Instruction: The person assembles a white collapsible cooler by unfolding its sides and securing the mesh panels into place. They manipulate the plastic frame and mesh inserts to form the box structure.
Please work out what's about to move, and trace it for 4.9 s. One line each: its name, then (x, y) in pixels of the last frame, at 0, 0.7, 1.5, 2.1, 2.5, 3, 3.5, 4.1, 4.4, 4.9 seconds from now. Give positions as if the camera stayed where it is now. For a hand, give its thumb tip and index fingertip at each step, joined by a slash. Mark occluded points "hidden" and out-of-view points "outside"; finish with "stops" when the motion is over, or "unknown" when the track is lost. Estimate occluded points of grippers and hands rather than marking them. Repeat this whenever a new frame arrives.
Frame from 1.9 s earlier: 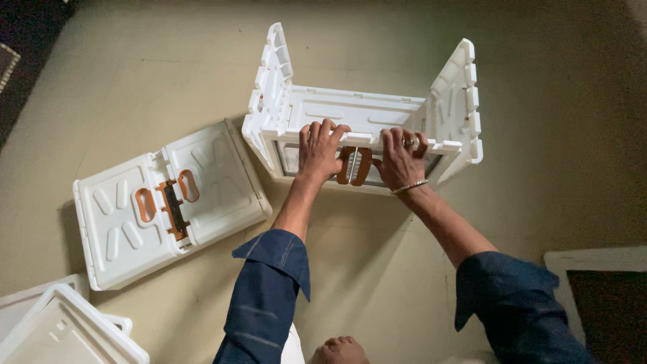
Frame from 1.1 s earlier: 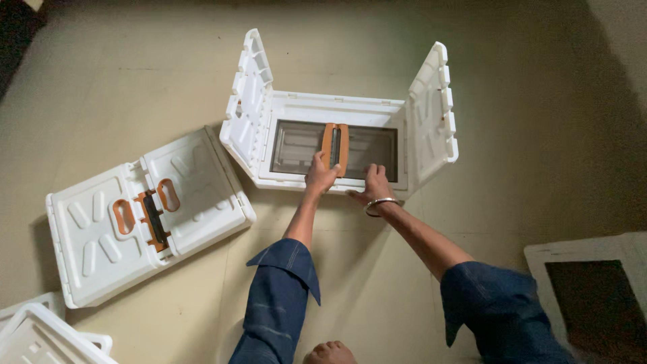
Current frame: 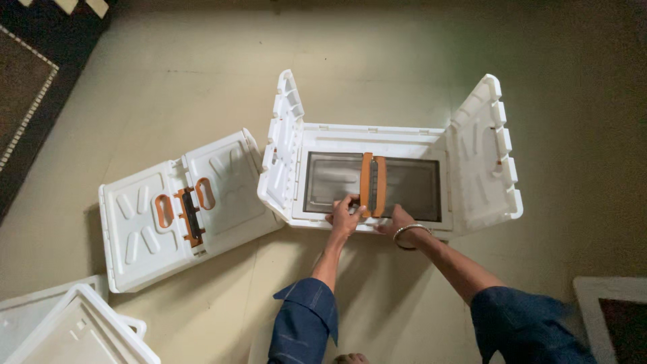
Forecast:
left hand: (365, 208)/(359, 198) (360, 238)/(358, 231) (370, 207)/(359, 188) (362, 203)/(358, 192) (373, 213)/(356, 194) (368, 228)/(356, 197) (355, 255)/(361, 192) (369, 228)/(363, 193) stops
right hand: (376, 228)/(393, 210) (391, 218)/(393, 206) (389, 223)/(394, 223) (382, 210)/(403, 210) (447, 168)/(471, 155) (451, 175)/(480, 162) (382, 206)/(392, 205) (395, 224)/(391, 204) (400, 219)/(388, 202) (385, 229)/(390, 199)

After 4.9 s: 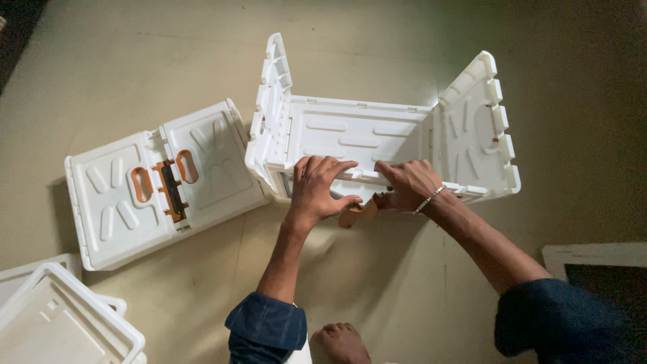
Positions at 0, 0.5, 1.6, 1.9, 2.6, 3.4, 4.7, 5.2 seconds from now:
white collapsible box with dark doors and orange handles: (372, 147) (372, 148) (375, 146) (376, 151) (376, 145) (375, 130) (376, 135) (386, 140)
left hand: (361, 203)/(356, 165) (349, 226)/(339, 168) (333, 255)/(338, 191) (331, 254)/(337, 193) (331, 252)/(335, 191) (333, 251)/(337, 191) (333, 244)/(327, 173) (317, 162)/(297, 143)
right hand: (377, 202)/(382, 172) (368, 163)/(372, 178) (359, 195)/(355, 183) (374, 183)/(353, 185) (363, 183)/(356, 177) (383, 97)/(379, 53) (377, 110)/(387, 48) (374, 109)/(388, 47)

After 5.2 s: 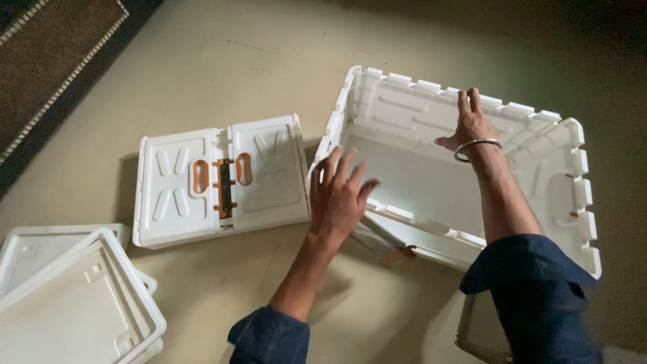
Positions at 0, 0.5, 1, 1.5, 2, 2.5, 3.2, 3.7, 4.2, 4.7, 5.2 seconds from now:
white collapsible box with dark doors and orange handles: (445, 177) (449, 178) (451, 177) (453, 183) (448, 173) (444, 169) (438, 170) (441, 168) (441, 163) stops
left hand: (378, 183)/(363, 162) (337, 155)/(316, 122) (338, 158)/(327, 121) (365, 164)/(331, 126) (352, 170)/(332, 121) (345, 169)/(332, 120) (346, 168)/(332, 121) (363, 168)/(335, 117) (363, 157)/(330, 114) stops
right hand: (438, 144)/(466, 88) (441, 143)/(469, 89) (441, 143)/(469, 89) (439, 144)/(468, 92) (463, 144)/(496, 103) (561, 182)/(573, 154) (563, 189)/(575, 154) (546, 192)/(573, 176) (556, 218)/(583, 189) (555, 217)/(581, 194) (551, 245)/(544, 230)

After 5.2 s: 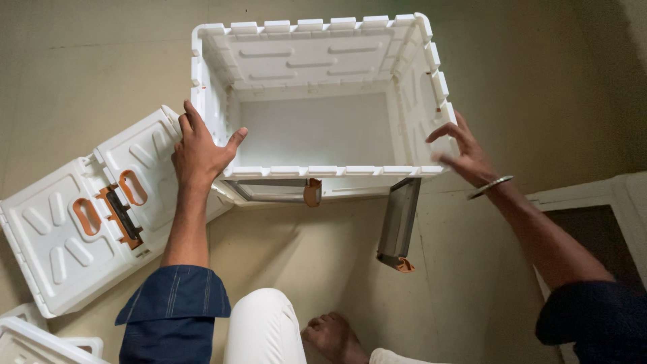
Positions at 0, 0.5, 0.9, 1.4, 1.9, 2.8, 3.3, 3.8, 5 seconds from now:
left hand: (245, 134)/(182, 102) (246, 133)/(181, 103) (249, 143)/(182, 102) (250, 145)/(183, 104) (249, 143)/(183, 101) (257, 190)/(237, 172) (260, 194)/(234, 176) (261, 193)/(235, 176) (261, 183)/(241, 172)
right hand: (436, 156)/(431, 142) (417, 160)/(416, 145) (432, 155)/(432, 154) (432, 154)/(435, 157) (432, 156)/(439, 158) (432, 151)/(428, 160) (430, 151)/(427, 153) (420, 138)/(420, 151) (426, 155)/(439, 159)

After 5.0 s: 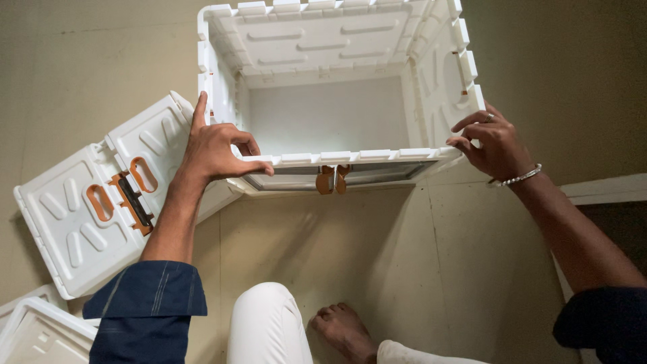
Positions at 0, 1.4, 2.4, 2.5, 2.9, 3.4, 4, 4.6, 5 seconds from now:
left hand: (273, 172)/(253, 160) (271, 165)/(251, 156) (449, 166)/(448, 139) (439, 155)/(447, 138) (435, 147)/(445, 132) (433, 154)/(454, 141) (428, 163)/(449, 151) (478, 179)/(440, 161) (478, 164)/(445, 161)
right hand: (448, 142)/(462, 145) (456, 153)/(462, 126) (453, 165)/(492, 113) (456, 164)/(494, 116) (455, 163)/(490, 116) (448, 162)/(483, 118) (453, 168)/(489, 119) (456, 169)/(481, 124) (455, 166)/(486, 123)

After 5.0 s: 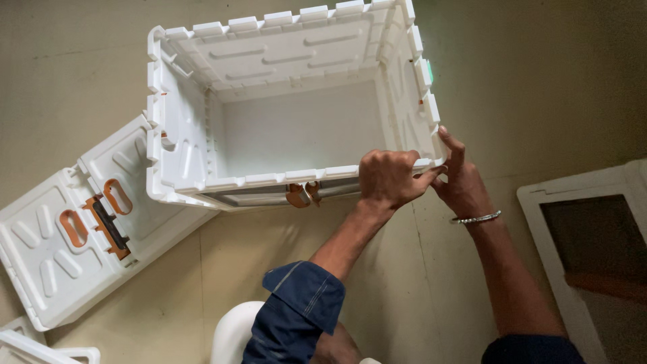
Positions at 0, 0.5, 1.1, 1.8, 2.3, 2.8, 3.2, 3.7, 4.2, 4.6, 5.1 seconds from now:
white collapsible box with dark doors and orange handles: (295, 115) (296, 116) (295, 126) (293, 129) (293, 129) (302, 143) (300, 150) (286, 157) (280, 159) (280, 164) (279, 165)
left hand: (441, 171)/(411, 169) (443, 171)/(408, 173) (443, 169)/(409, 174) (438, 172)/(410, 173) (436, 172)/(410, 169) (412, 180)/(411, 150) (266, 147)/(249, 139) (169, 161)/(174, 145) (156, 158)/(161, 136) (152, 156)/(152, 135) (163, 152)/(185, 136)
right hand: (425, 173)/(447, 130) (429, 172)/(449, 129) (431, 169)/(448, 127) (425, 170)/(447, 128) (424, 177)/(438, 151) (396, 197)/(428, 136) (321, 209)/(340, 154) (244, 214)/(262, 179) (256, 221)/(268, 193) (232, 214)/(260, 200) (232, 200)/(263, 188)

